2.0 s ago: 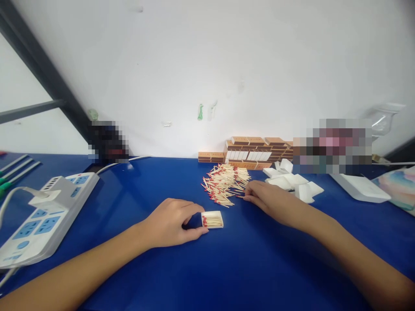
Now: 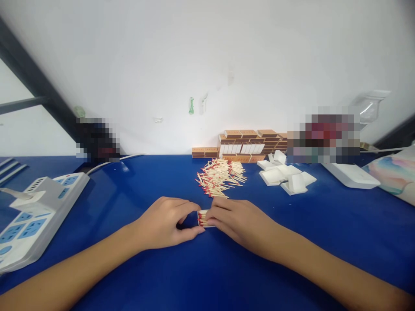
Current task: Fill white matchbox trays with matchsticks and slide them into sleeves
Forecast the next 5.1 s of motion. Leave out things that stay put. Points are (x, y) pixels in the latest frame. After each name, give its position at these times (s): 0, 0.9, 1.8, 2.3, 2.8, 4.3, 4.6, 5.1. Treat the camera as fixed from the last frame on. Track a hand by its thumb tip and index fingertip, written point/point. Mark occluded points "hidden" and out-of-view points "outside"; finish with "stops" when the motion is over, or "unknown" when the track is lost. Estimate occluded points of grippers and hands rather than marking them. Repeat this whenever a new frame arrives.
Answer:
right hand: (210, 221)/(211, 224) (210, 221)/(212, 224) (211, 221)/(211, 224) (210, 220)/(211, 223) (211, 218)/(213, 222) (217, 205)/(219, 209) (234, 186)/(237, 190) (231, 189)/(234, 189)

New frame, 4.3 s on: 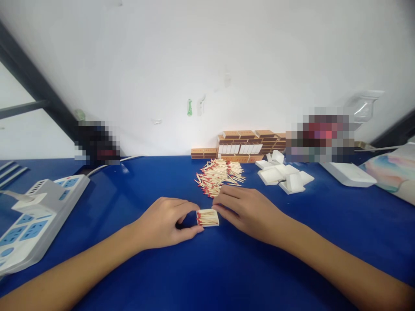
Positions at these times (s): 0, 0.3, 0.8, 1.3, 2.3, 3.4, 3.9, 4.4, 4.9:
small bunch of red-tipped matchsticks: hidden hidden hidden hidden (217, 198) (219, 200) (218, 201) (215, 196) (206, 212)
right hand: (216, 205)/(218, 209) (233, 186)/(236, 190) (230, 189)/(233, 189) (229, 186)/(231, 190) (222, 198)/(226, 200) (223, 201)/(227, 202) (223, 200)/(227, 202) (222, 197)/(225, 199) (210, 214)/(214, 215)

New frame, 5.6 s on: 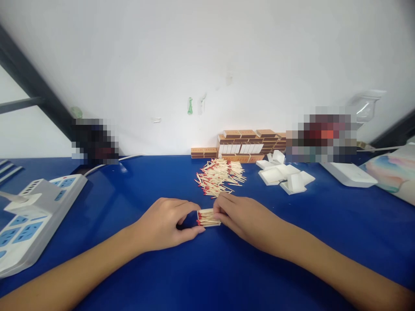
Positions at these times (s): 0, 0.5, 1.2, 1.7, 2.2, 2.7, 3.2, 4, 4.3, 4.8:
white matchbox tray: (208, 218) (207, 219) (205, 219) (204, 226) (204, 227) (203, 226) (203, 225) (208, 226) stops
small bunch of red-tipped matchsticks: (208, 216) (207, 217) (205, 219) (204, 226) stops
left hand: (201, 227)/(202, 213) (202, 229)/(203, 214) (202, 229)/(203, 214) (205, 235)/(204, 223) (204, 236)/(202, 226) (204, 236)/(201, 226) (204, 235)/(202, 224) stops
right hand: (217, 213)/(219, 217) (213, 215)/(217, 219) (211, 225)/(217, 228) (205, 228)/(206, 229) (206, 229)/(209, 231) (208, 230)/(209, 233) (207, 231)/(213, 234) (209, 226)/(215, 227) (208, 228)/(214, 226) (209, 225)/(213, 225)

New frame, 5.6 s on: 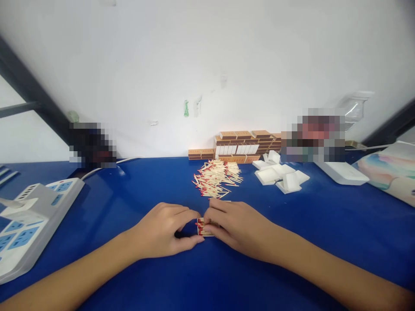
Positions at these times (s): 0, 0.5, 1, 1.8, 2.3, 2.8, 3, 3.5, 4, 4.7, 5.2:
white matchbox tray: (203, 227) (203, 227) (205, 226) (204, 226) (203, 228) (206, 218) (205, 212) (205, 216) (206, 222) stops
red-tipped matchstick: hidden hidden hidden hidden hidden hidden (223, 203) (219, 203) (209, 218) hidden hidden
left hand: (201, 236)/(201, 223) (202, 236)/(201, 224) (200, 235)/(202, 223) (202, 235)/(201, 223) (202, 237)/(198, 228) (199, 227)/(199, 214) (198, 223)/(198, 208) (198, 226)/(199, 212) (201, 232)/(201, 219) (200, 231)/(202, 216) (200, 230)/(202, 216)
right hand: (205, 228)/(209, 227) (205, 228)/(210, 227) (209, 225)/(214, 227) (206, 228)/(210, 228) (204, 230)/(207, 229) (213, 211)/(217, 213) (228, 189)/(231, 191) (223, 200)/(230, 205) (208, 220)/(209, 222) (215, 218)/(217, 220) (217, 208)/(219, 213)

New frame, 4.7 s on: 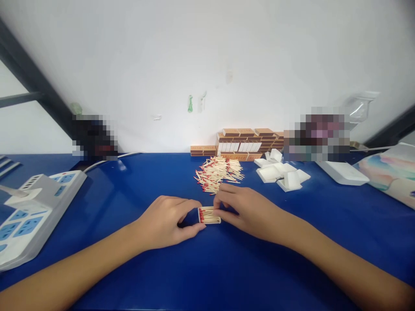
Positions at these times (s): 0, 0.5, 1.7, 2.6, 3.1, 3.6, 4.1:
red-tipped matchstick: hidden hidden (214, 197) (214, 192) (205, 207) (206, 213) hidden
right hand: (216, 212)/(218, 214) (218, 203)/(220, 207) (218, 199)/(225, 203) (216, 195)/(222, 200) (209, 207)/(215, 210) (212, 214)/(218, 217) (227, 187)/(230, 192)

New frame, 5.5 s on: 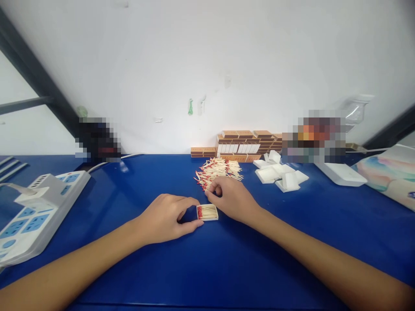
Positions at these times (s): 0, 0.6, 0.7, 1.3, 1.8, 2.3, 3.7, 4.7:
white matchbox tray: (207, 213) (205, 212) (206, 212) (209, 211) (207, 215) (203, 197) (194, 198) hidden
brown matchbox sleeve: hidden (277, 135) (277, 135) (277, 135) (280, 136) (282, 129) (197, 193) (211, 143)
pair of red-tipped matchsticks: (207, 191) (205, 211) (206, 211) hidden hidden hidden hidden hidden
left hand: (199, 222)/(200, 209) (199, 221)/(201, 207) (199, 221)/(201, 208) (200, 222)/(203, 208) (200, 223)/(200, 210) (197, 208)/(195, 196) (199, 215)/(196, 192) (207, 151)/(206, 142)
right hand: (207, 193)/(213, 197) (210, 213)/(215, 217) (209, 212)/(215, 216) (255, 156)/(260, 161) (277, 137)/(286, 139) (288, 130)/(287, 136) (206, 197)/(203, 180) (228, 180)/(233, 180)

